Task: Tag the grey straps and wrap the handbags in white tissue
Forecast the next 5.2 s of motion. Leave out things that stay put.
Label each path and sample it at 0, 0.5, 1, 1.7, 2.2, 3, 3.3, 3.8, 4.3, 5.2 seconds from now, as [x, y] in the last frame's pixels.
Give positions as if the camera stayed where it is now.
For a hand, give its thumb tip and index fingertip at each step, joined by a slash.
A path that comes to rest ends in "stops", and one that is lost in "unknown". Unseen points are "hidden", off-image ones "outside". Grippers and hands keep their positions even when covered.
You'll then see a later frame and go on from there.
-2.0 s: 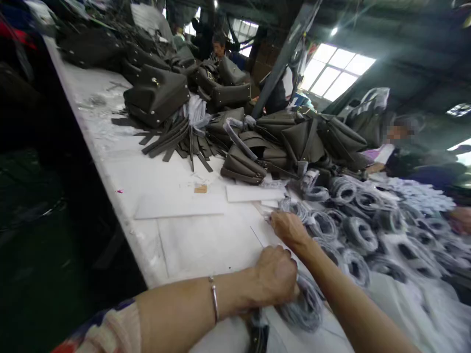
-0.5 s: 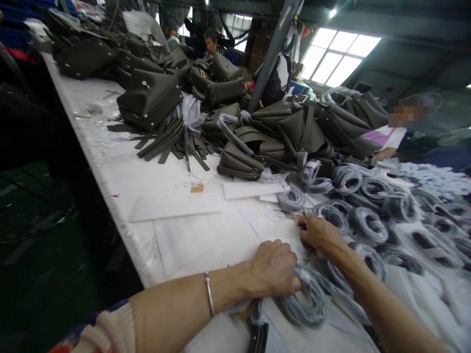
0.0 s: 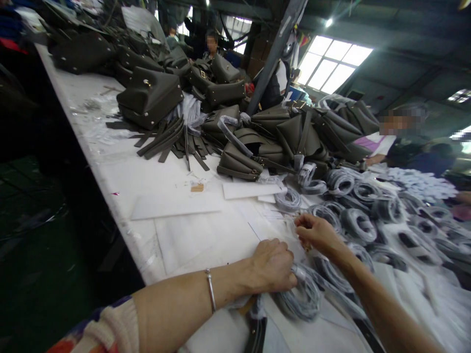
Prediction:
right hand: [299, 229]/[295, 228] [302, 230]/[298, 230] [294, 224]/[289, 220] [291, 230]/[289, 228] [287, 221]/[283, 222] [289, 224]/[284, 217] [289, 225]/[284, 219] [286, 224]/[282, 221] [297, 231]/[297, 232] [288, 231]/[288, 232]

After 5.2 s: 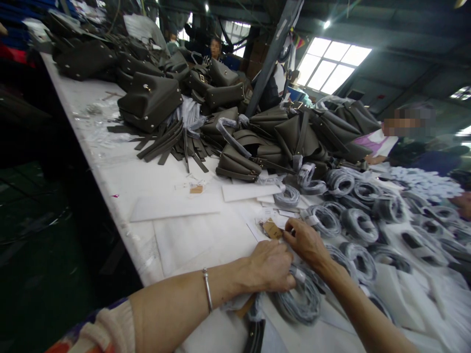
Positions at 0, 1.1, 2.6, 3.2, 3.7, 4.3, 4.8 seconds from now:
right hand: [288, 231]/[287, 233] [283, 227]/[283, 232] [277, 220]/[279, 225] [277, 221]/[280, 224] [283, 218]/[282, 224] [283, 218]/[283, 221] [307, 212]/[306, 209]

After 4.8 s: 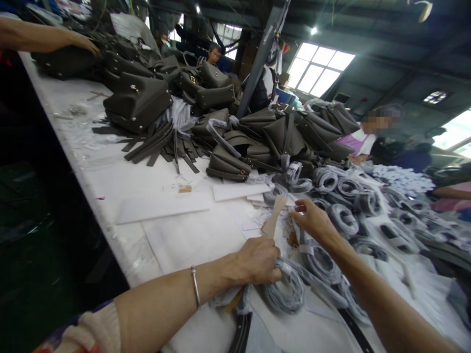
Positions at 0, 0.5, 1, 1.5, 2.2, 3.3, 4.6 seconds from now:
brown and white paper strip: [274, 218] [276, 214] [278, 209] [290, 236] [303, 237] [295, 227] [288, 293]
left hand: [280, 273]/[274, 263] [280, 273]/[275, 257] [282, 238]/[282, 241] [294, 250]/[293, 245] [297, 246]/[299, 253] [288, 232]/[283, 244] [278, 270]/[283, 259]
right hand: [294, 209]/[293, 207] [251, 225]/[246, 222] [284, 197]/[283, 199] [297, 232]/[297, 222] [297, 245]/[294, 231] [363, 225]/[385, 203] [297, 319]/[292, 322]

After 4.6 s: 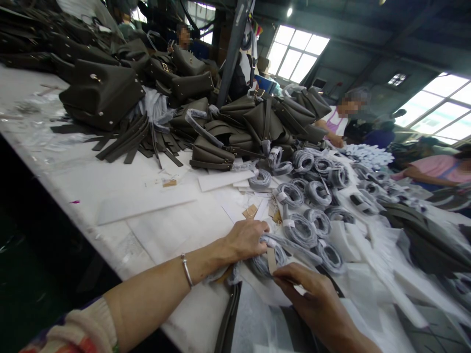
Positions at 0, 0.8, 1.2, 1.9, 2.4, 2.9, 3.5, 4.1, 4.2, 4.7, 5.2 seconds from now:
brown and white paper strip: [272, 260] [274, 251] [286, 257] [282, 264] [266, 231] [271, 235] [275, 251] [276, 251] [274, 248] [267, 238] [273, 249]
left hand: [265, 244]/[268, 234] [265, 240]/[271, 227] [270, 221]/[265, 229] [267, 231]/[259, 235] [265, 230]/[262, 236] [267, 227]/[267, 233] [273, 248]/[265, 246] [278, 261]/[278, 242] [278, 263]/[279, 241] [273, 258]/[274, 244] [272, 248]/[275, 238]
right hand: [279, 278]/[276, 281] [273, 244]/[270, 246] [279, 244]/[271, 231] [277, 253]/[262, 239] [275, 239]/[270, 242] [269, 241]/[275, 238] [271, 240]/[274, 247] [280, 234]/[274, 244] [275, 242]/[277, 252] [271, 243]/[271, 252] [273, 236]/[267, 242]

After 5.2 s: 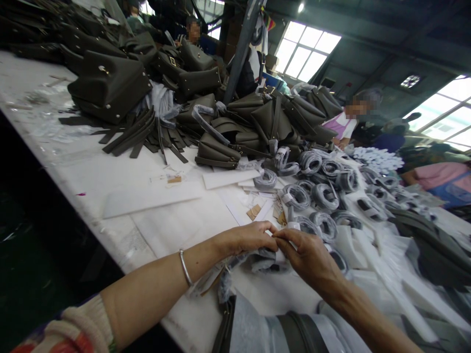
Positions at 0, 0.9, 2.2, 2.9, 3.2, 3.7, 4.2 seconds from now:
coiled grey strap in plastic wrap: [269, 263] [268, 258] [272, 255] [266, 251] stops
brown and white paper strip: [278, 252] [279, 252] [278, 243] stops
left hand: [277, 251]/[280, 241] [279, 246]/[280, 240] [278, 240]/[279, 233] stops
right hand: [279, 239]/[272, 245] [279, 258]/[272, 236] [292, 248]/[288, 248] [318, 267]/[314, 267] [311, 260]/[309, 265] [316, 254]/[316, 264] unknown

